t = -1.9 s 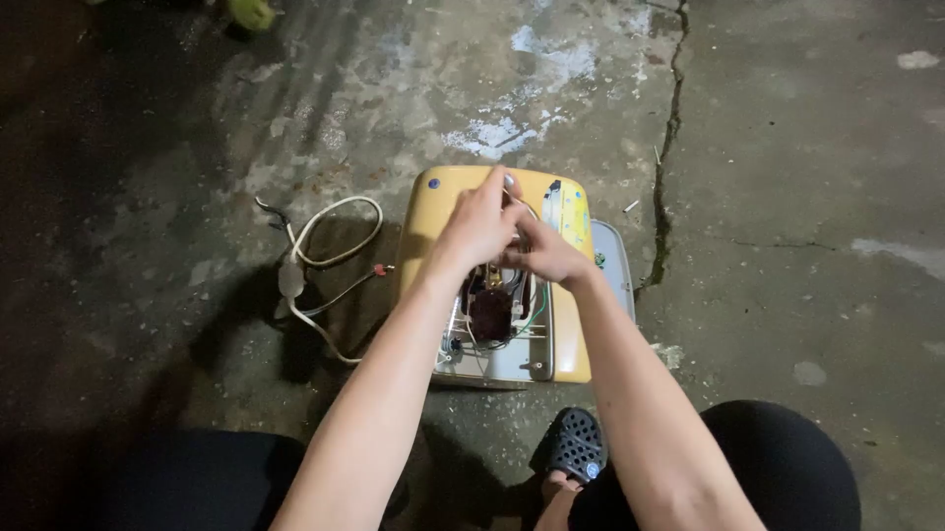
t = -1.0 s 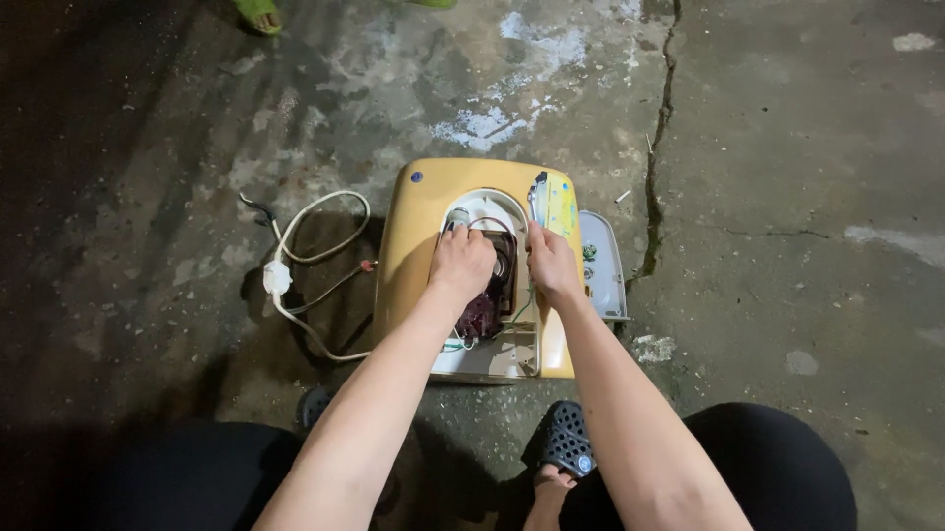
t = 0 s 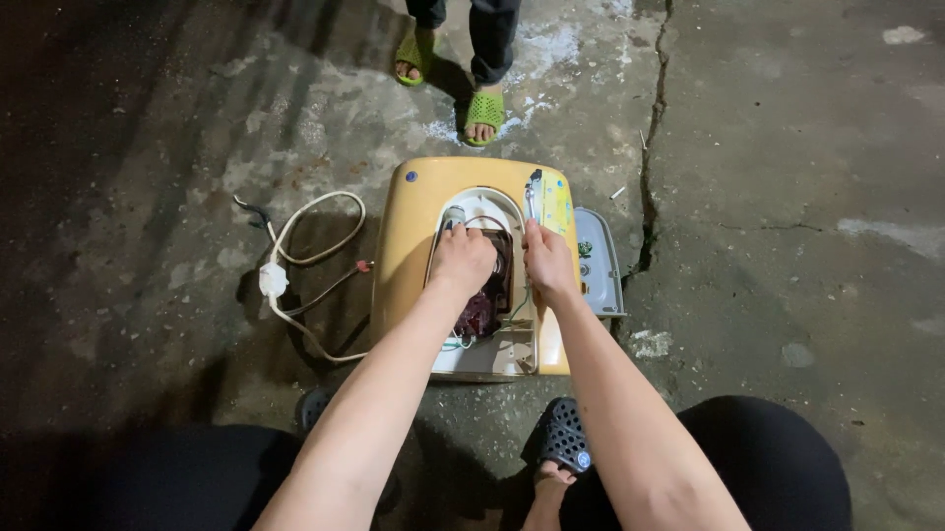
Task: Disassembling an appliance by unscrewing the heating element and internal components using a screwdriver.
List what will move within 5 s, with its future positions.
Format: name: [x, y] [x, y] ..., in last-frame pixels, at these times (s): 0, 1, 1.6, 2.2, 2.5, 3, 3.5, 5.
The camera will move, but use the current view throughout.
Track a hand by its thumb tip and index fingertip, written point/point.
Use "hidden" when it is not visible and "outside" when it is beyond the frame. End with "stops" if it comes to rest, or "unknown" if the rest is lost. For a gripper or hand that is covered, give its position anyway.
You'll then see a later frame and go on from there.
metal L-shaped socket wrench: [533, 214] [535, 216] [495, 197] [474, 194] [472, 192] [476, 195] [476, 196] [515, 218]
left hand: [477, 246]/[476, 246] [479, 249]/[476, 250] [512, 203]/[495, 183] [467, 185]/[476, 170] [471, 183]/[479, 170] [472, 188]/[480, 175] [473, 188]/[481, 175] [507, 221]/[512, 213]
right hand: [536, 222]/[523, 249] [537, 223]/[525, 248] [500, 237]/[490, 232] [486, 266]/[492, 257] [490, 262]/[495, 256] [486, 263]/[489, 251] [490, 262]/[491, 249] [493, 256]/[499, 253]

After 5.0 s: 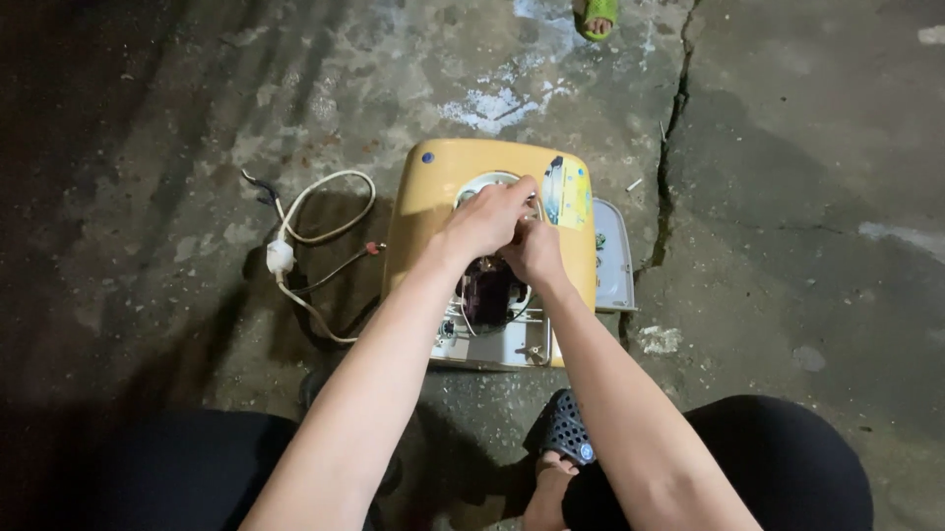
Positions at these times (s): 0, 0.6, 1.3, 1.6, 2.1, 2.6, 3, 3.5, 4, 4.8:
metal L-shaped socket wrench: [529, 207] [521, 205] [495, 181] [497, 166] [481, 185] [446, 218] [457, 216] [516, 197] [522, 204] [480, 176]
left hand: [522, 209]/[527, 201] [518, 208]/[522, 197] [501, 171]/[499, 167] [497, 139]/[492, 133] [486, 174]/[478, 180] [450, 226]/[445, 226] [455, 213]/[456, 222] [505, 213]/[513, 195] [508, 211]/[518, 197] [482, 145]/[472, 145]

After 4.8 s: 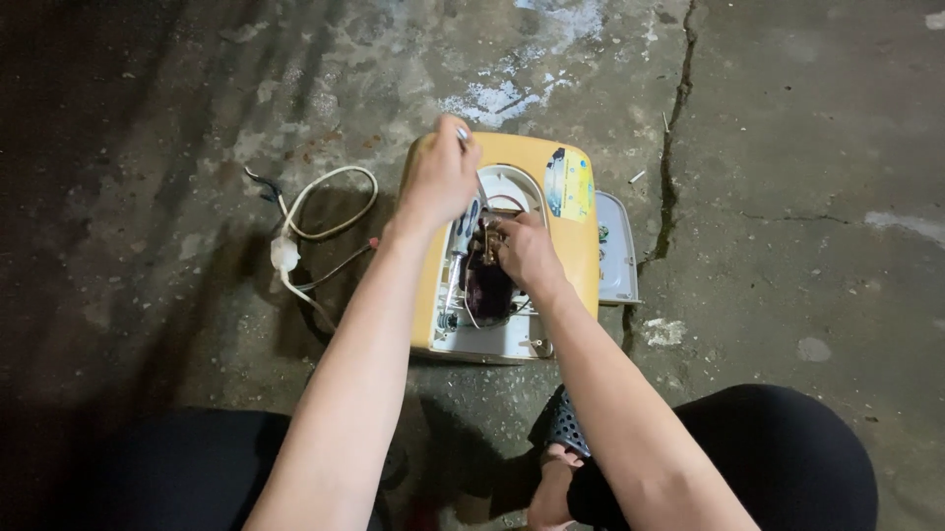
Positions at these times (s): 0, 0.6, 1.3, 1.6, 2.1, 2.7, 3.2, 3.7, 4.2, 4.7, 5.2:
metal L-shaped socket wrench: [475, 174] [470, 178] [439, 235] [442, 237] [441, 238] [444, 239] [443, 239] [447, 242] [502, 200] [593, 212] [629, 210]
left hand: [477, 142]/[468, 142] [457, 148]/[452, 145] [414, 207]/[412, 211] [419, 211]/[416, 213] [421, 212]/[416, 215] [424, 213]/[419, 215] [424, 212]/[421, 215] [428, 212]/[424, 215] [497, 192]/[489, 191] [488, 233]/[488, 235] [486, 234]/[484, 230]
right hand: [498, 245]/[499, 234] [497, 244]/[505, 239] [504, 246]/[506, 242] [506, 249]/[508, 243] [502, 244]/[506, 242] [504, 245]/[508, 240] [505, 245]/[509, 241] [508, 245]/[508, 241] [507, 235]/[518, 248] [610, 218]/[626, 237] [641, 221]/[667, 243]

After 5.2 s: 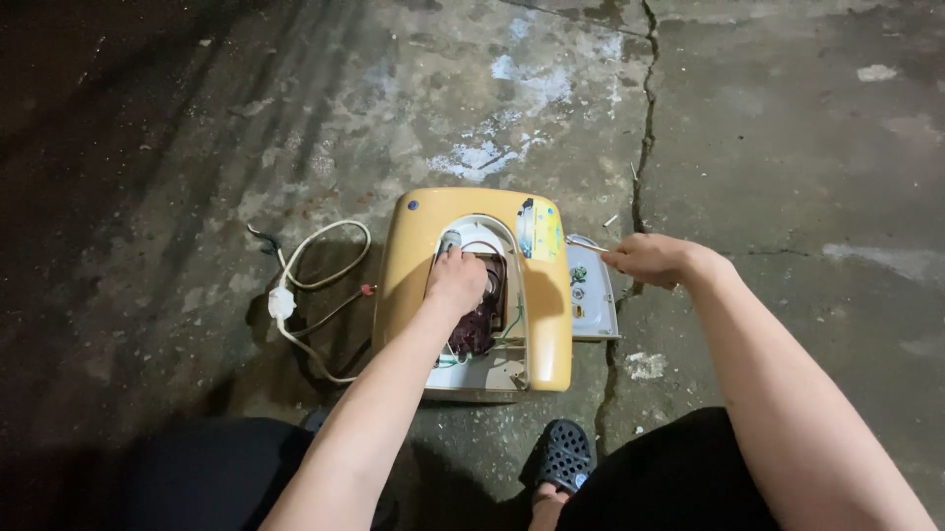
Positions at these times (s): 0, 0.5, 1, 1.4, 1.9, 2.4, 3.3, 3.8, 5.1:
left hand: [471, 274]/[470, 270] [475, 282]/[469, 274] [476, 281]/[473, 275] [478, 292]/[479, 267] [470, 301]/[482, 268] [479, 267]/[483, 266] [475, 277]/[483, 267] [483, 271]/[486, 270] [483, 266]/[486, 266]

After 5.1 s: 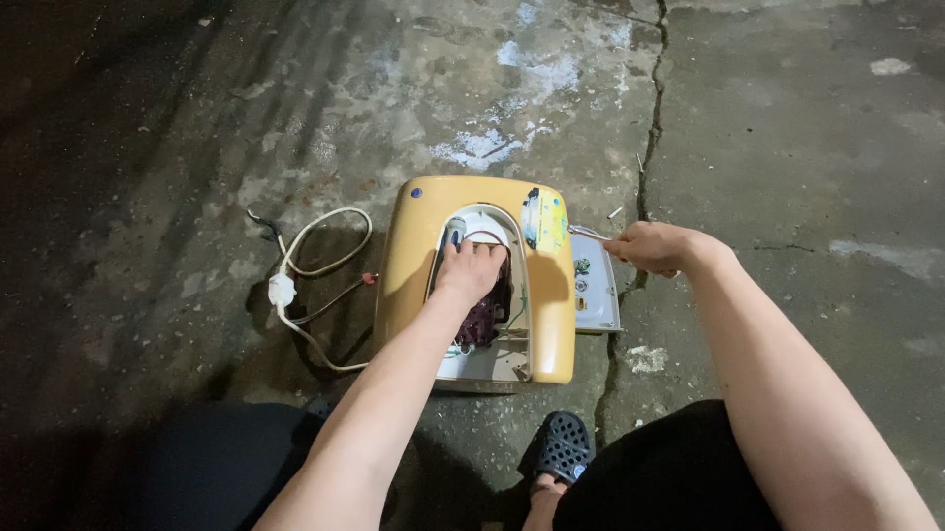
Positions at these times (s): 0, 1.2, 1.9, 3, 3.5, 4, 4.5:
metal L-shaped socket wrench: [598, 236] [596, 239] [585, 231] [417, 210] hidden hidden hidden
left hand: [486, 258]/[489, 258] [485, 258]/[486, 260] [486, 260]/[485, 258] [423, 209]/[426, 202] unknown
right hand: [610, 247]/[632, 265] [609, 248]/[628, 267] [592, 244]/[609, 266] [476, 285]/[480, 281] [480, 281]/[480, 276] [486, 281]/[489, 280] [488, 281]/[494, 280]

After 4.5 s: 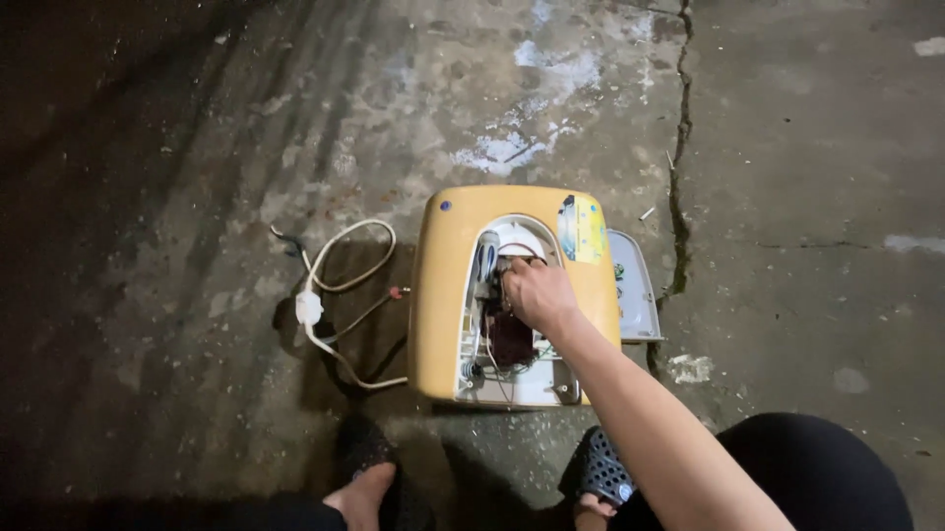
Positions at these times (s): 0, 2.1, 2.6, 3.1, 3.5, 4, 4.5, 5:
metal L-shaped socket wrench: hidden hidden hidden [484, 249] [492, 273] [456, 293] [460, 293] [460, 300]
left hand: outside outside outside [480, 272]/[481, 273] [476, 284]/[481, 285] [492, 285]/[492, 290] [492, 286]/[494, 282] [491, 293]/[506, 275]
right hand: [516, 288]/[522, 287] [499, 286]/[500, 276] [503, 291]/[503, 284] [491, 291]/[492, 282] [516, 286]/[510, 276] [517, 299]/[510, 301] [518, 303]/[511, 295] [524, 298]/[518, 284]

